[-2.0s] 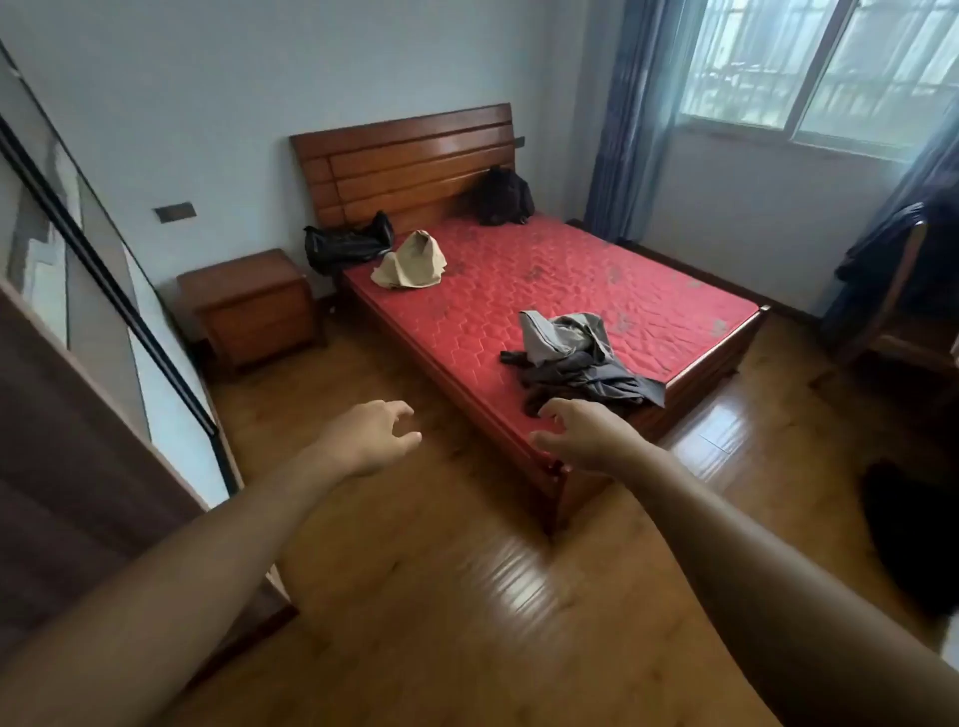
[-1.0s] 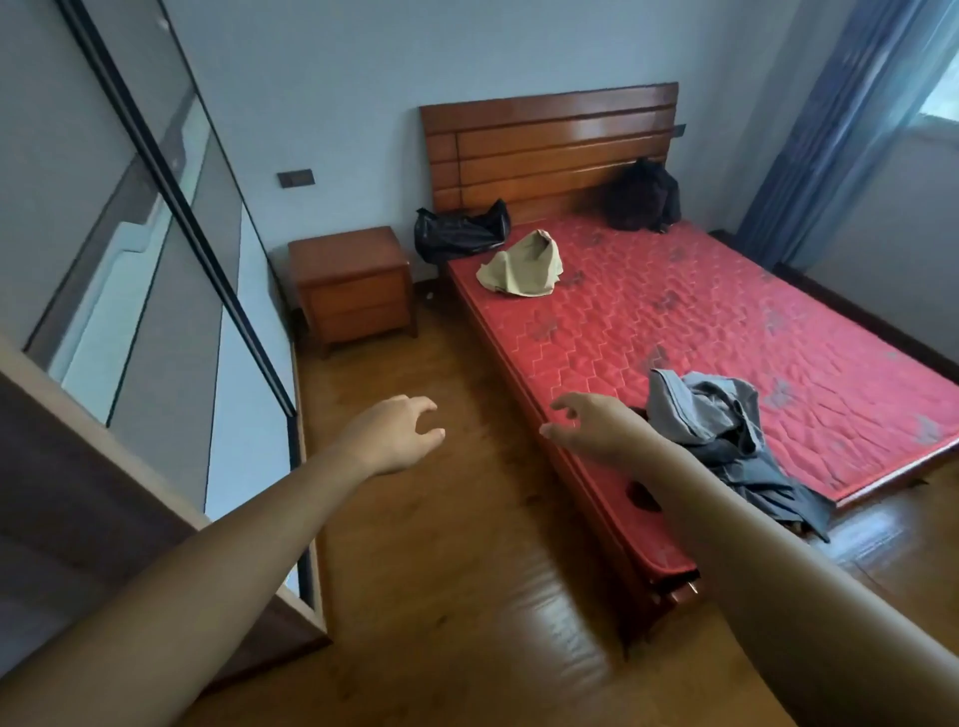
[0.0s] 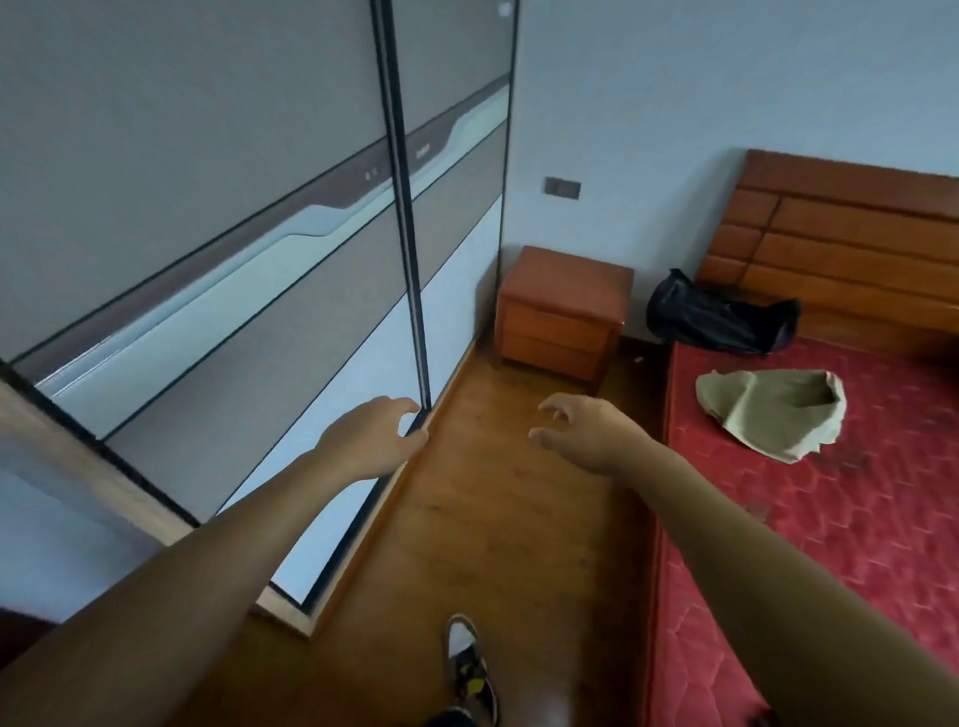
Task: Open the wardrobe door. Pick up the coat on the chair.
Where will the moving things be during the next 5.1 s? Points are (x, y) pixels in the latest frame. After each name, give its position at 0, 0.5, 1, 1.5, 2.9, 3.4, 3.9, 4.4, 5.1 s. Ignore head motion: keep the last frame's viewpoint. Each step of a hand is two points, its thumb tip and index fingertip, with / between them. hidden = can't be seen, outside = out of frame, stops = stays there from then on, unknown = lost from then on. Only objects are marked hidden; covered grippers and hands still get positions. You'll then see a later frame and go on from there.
left hand: (428, 428)/(419, 402) (384, 315)/(370, 304) (284, 325)/(257, 326) (245, 324)/(187, 319) (203, 262)/(126, 242) (290, 217)/(229, 186) (347, 184)/(309, 148) (370, 165)/(340, 139) (307, 97)/(285, 63)
right hand: (530, 427)/(539, 402) (451, 296)/(455, 287) (344, 279)/(335, 274) (311, 270)/(284, 255) (297, 197)/(270, 170) (346, 184)/(331, 174) (382, 155)/(375, 151) (401, 137)/(396, 139) (329, 57)/(320, 62)

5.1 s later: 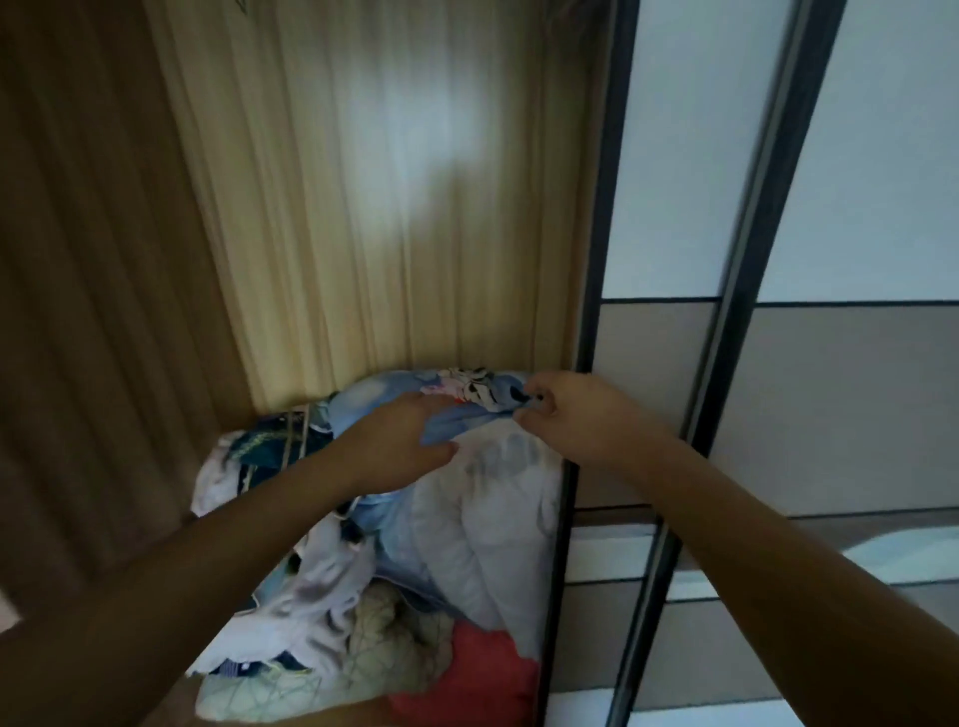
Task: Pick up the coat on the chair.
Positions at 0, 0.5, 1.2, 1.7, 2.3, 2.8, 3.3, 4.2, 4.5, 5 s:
left hand: (448, 444)/(457, 396) (228, 285)/(220, 222) unknown
right hand: (517, 410)/(525, 403) (360, 247)/(379, 225) outside unknown

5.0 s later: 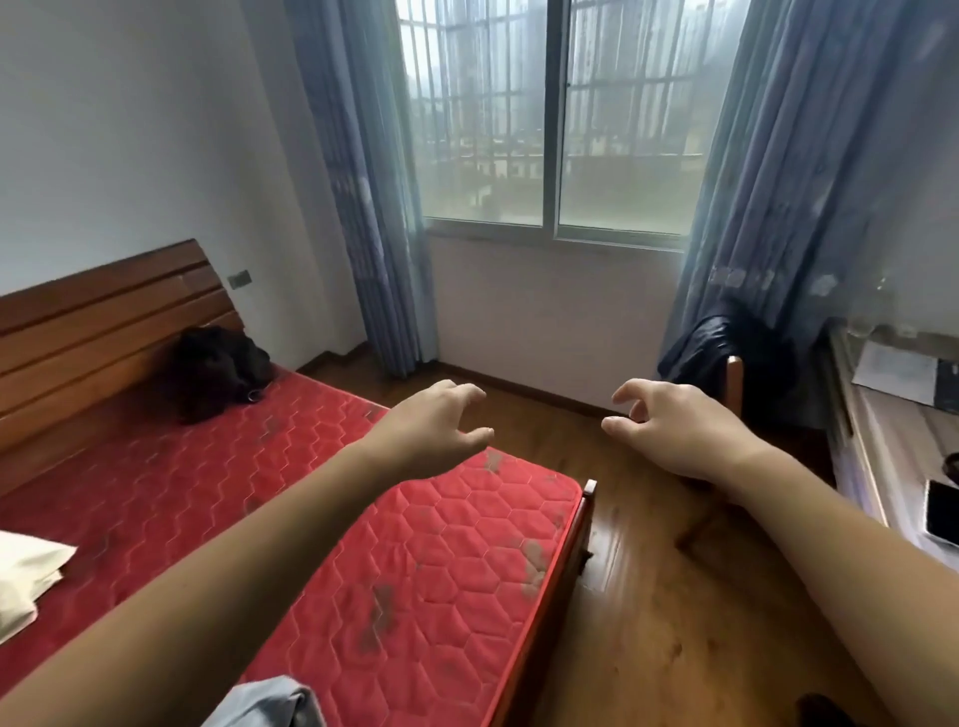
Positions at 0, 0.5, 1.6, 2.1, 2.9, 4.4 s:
dark navy coat: (719, 354) (719, 354) (719, 354) (719, 354) (717, 371) (609, 275)
left hand: (493, 430)/(483, 388) (637, 325)/(621, 303) (729, 296)/(727, 287) (767, 316)/(766, 308) (766, 336)/(776, 341) (641, 185)/(635, 176)
right hand: (599, 418)/(609, 398) (704, 328)/(706, 322) (784, 321)/(795, 319) (803, 334)/(815, 336) (770, 363)/(764, 374) (639, 276)/(643, 241)

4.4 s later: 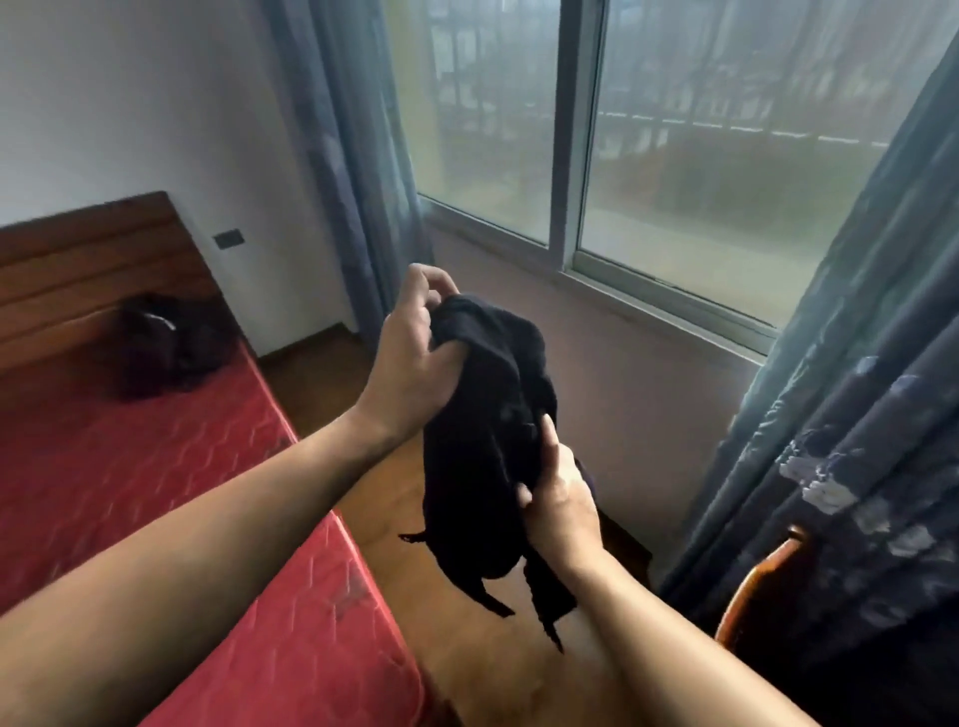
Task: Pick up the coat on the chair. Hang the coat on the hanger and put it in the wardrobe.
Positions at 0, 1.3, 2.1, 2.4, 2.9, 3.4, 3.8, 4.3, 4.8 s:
dark navy coat: (487, 442) (74, 620) outside outside hidden hidden hidden hidden hidden
left hand: (474, 327)/(457, 299) outside unknown
right hand: (522, 483)/(548, 412) (180, 460)/(138, 468) outside outside unknown

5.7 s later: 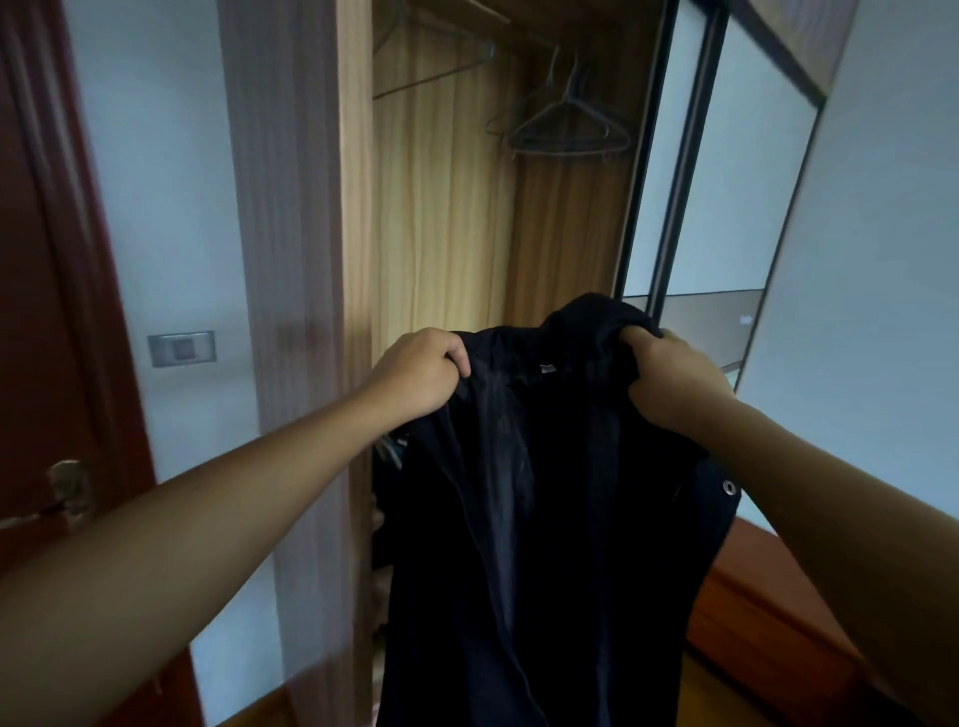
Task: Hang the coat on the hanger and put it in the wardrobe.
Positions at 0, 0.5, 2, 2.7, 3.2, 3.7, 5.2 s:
dark navy coat: (547, 517) (533, 365) (447, 279) (437, 388) (444, 331) stops
blue wire hanger: (420, 63) (420, 63) (420, 63) (420, 63) (420, 63) (429, 50) (390, 280)
left hand: (429, 366)/(467, 376) (458, 250)/(476, 264) (332, 202)/(350, 208) (351, 397)/(363, 395) (376, 245)/(376, 236) (415, 98)/(410, 47) (391, 253)/(385, 264)
right hand: (635, 372)/(615, 335) (607, 281)/(594, 261) (463, 228)/(458, 224) (447, 373)/(446, 377) (439, 232)/(433, 220) (472, 47)/(494, 12) (465, 240)/(455, 249)

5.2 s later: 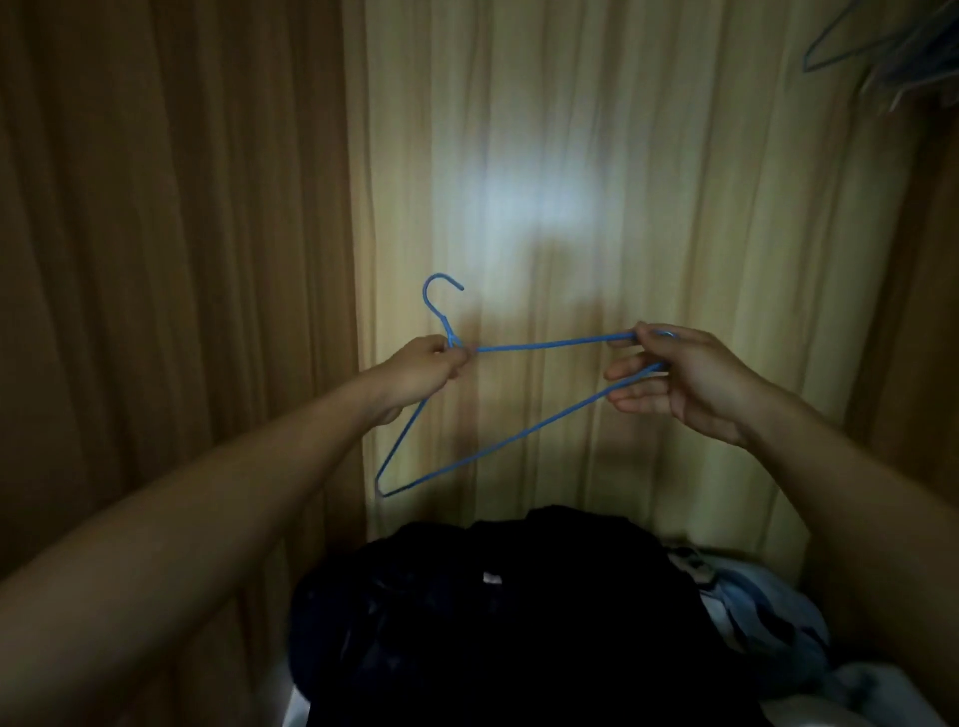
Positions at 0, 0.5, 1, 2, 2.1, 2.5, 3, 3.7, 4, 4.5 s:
dark navy coat: (517, 630) (517, 630) outside (520, 697) (520, 703) (524, 708) (528, 609) (528, 366) (519, 253) (440, 142)
blue wire hanger: (482, 393) (419, 455) (417, 532) (500, 534) (514, 546) (532, 546) (544, 433) (530, 228) (548, 125) outside
left hand: (465, 348)/(463, 367) (444, 412)/(455, 401) (443, 486)/(451, 497) (522, 490)/(518, 475) (476, 478)/(481, 475) (403, 572)/(402, 557) (501, 459)/(482, 434) (483, 197)/(465, 171) (473, 130)/(456, 83) outside
right hand: (634, 329)/(609, 347) (479, 548)/(463, 445) (587, 588)/(616, 565) (520, 518)/(521, 488) (527, 518)/(537, 488) (548, 505)/(569, 503) (551, 390)/(581, 409) (590, 192)/(631, 204) (624, 61)/(657, 91) outside

